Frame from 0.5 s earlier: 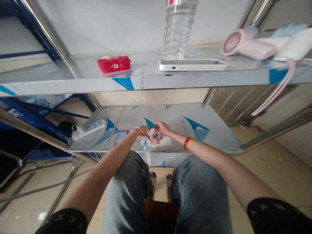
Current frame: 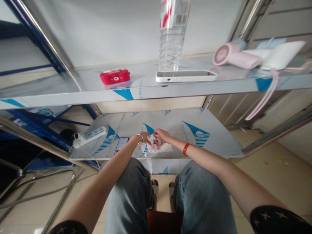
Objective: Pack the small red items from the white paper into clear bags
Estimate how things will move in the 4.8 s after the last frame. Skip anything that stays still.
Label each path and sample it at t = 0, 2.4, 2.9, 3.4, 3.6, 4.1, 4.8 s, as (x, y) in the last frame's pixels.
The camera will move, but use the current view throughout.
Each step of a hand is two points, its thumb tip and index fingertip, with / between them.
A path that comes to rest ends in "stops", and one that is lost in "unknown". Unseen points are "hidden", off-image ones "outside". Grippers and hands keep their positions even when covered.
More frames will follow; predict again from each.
left hand: (151, 146)/(151, 139) (147, 147)/(150, 138) (149, 146)/(150, 138) (151, 142)/(148, 139) (153, 140)/(147, 138) (151, 140)/(150, 134) (149, 136)/(148, 135)

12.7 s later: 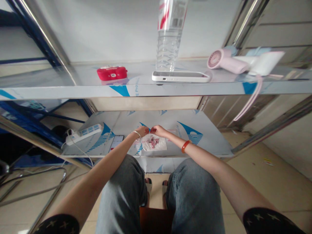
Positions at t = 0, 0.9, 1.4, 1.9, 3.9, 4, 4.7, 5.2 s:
small clear plastic bag: (137, 147) (137, 147) (137, 147) (137, 147) (138, 137) stops
left hand: (148, 132)/(149, 134) (150, 135)/(148, 136) (150, 136)/(146, 136) (152, 135)/(146, 134) (140, 146)/(138, 146) unknown
right hand: (151, 133)/(150, 134) (151, 136)/(149, 137) (153, 137)/(152, 138) (155, 136)/(156, 138) unknown

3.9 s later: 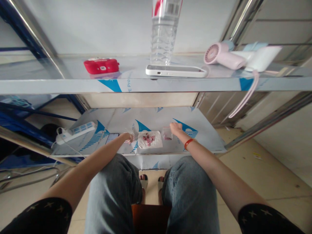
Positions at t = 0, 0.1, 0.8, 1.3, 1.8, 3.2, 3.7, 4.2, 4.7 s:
small clear plastic bag: (134, 135) (133, 135) (133, 136) (133, 136) (133, 138) (132, 145) stops

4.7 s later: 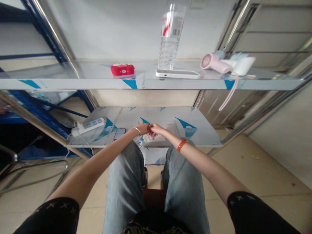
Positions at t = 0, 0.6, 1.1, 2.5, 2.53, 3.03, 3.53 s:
right hand: (150, 130)/(148, 132) (153, 129)/(153, 131) (153, 130)/(153, 132) (152, 131)/(151, 131) (152, 131)/(151, 131) (157, 130)/(156, 130) (156, 138)/(157, 136)

